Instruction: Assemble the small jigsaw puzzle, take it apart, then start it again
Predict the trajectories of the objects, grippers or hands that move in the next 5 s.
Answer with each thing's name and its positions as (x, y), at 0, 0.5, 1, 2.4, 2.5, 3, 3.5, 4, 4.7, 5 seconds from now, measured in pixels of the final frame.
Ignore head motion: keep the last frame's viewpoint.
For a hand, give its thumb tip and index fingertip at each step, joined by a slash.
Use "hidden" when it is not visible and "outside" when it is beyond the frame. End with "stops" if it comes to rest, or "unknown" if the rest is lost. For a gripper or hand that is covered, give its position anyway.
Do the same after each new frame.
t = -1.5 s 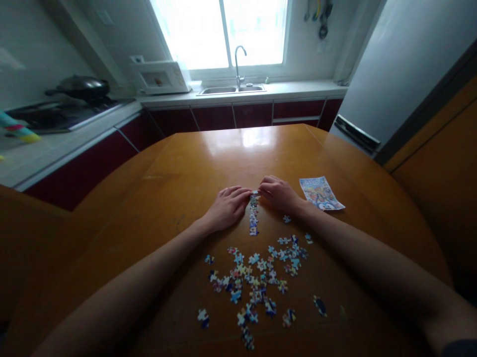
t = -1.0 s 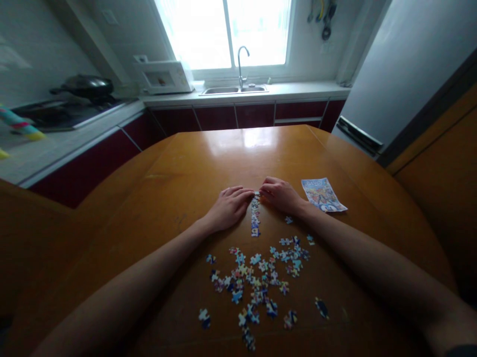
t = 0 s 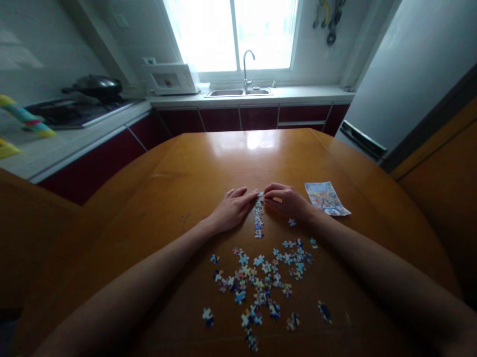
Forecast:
strip of joined puzzle pieces: (259, 219) (259, 219) (259, 219) (259, 219) (259, 219) (259, 219) (259, 219) (259, 219) (259, 219) (267, 224)
right hand: (266, 200)/(264, 203) (275, 194)/(273, 198) (267, 201)/(268, 203) (263, 198)/(261, 200) (263, 199)/(261, 201) (264, 198)/(263, 202) (266, 204)/(264, 208) stops

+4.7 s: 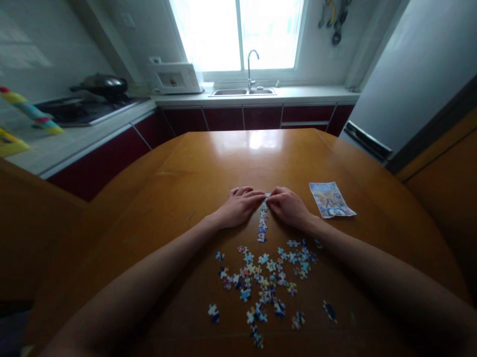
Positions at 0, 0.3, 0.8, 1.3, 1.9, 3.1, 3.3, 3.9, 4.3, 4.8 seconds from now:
strip of joined puzzle pieces: (262, 223) (272, 223) stops
pale blue puzzle piece: (268, 195) (267, 197) (266, 197) (262, 198) (259, 199) (257, 196) (260, 195) stops
left hand: (259, 204)/(268, 197) (259, 203)/(267, 197) (259, 203)/(267, 197) (256, 200)/(258, 199) (252, 195)/(255, 195) (253, 196)/(257, 196) (256, 200)/(259, 194) (258, 195)/(259, 196) (255, 196)/(256, 196) (261, 195)/(262, 196)
right hand: (269, 203)/(266, 207) (270, 203)/(266, 208) (269, 203)/(268, 209) (267, 204)/(266, 208) (265, 194)/(259, 196) (265, 188)/(265, 190) (268, 187)/(267, 189) (269, 183)/(270, 184) stops

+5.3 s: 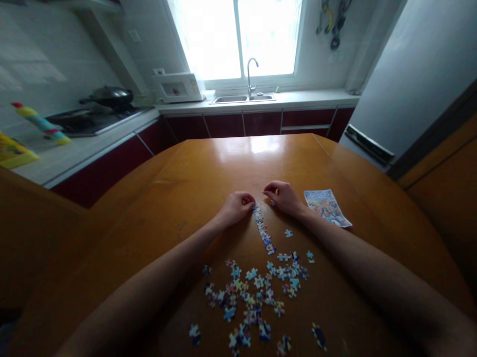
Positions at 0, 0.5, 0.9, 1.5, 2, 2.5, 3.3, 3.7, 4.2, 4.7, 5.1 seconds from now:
blue and white puzzle piece: (272, 202) (272, 202) (272, 202) (272, 202) (272, 202) (272, 202) (272, 202) (273, 204) (276, 260) hidden hidden
right hand: (265, 192)/(264, 194) (260, 203)/(257, 205) (260, 203)/(258, 205) (260, 203)/(259, 205) (264, 209)/(263, 209) (271, 255)/(274, 249) (263, 238)/(259, 241) (279, 212)/(270, 209) (285, 259)/(273, 262) (249, 276)/(254, 275) (241, 271)/(245, 272)

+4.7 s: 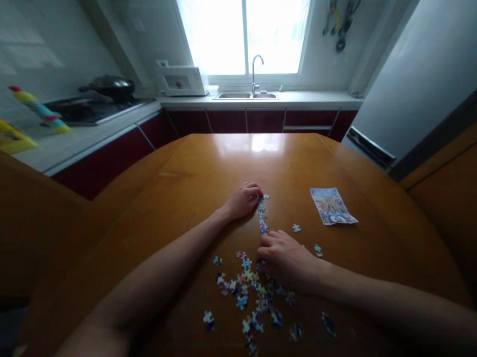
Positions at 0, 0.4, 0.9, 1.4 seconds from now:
bright blue puzzle piece: (247, 263) (247, 263) (247, 264) (251, 232)
right hand: (259, 267)/(263, 267) (251, 262)/(254, 263) (254, 264)/(253, 269) (253, 231)/(249, 229)

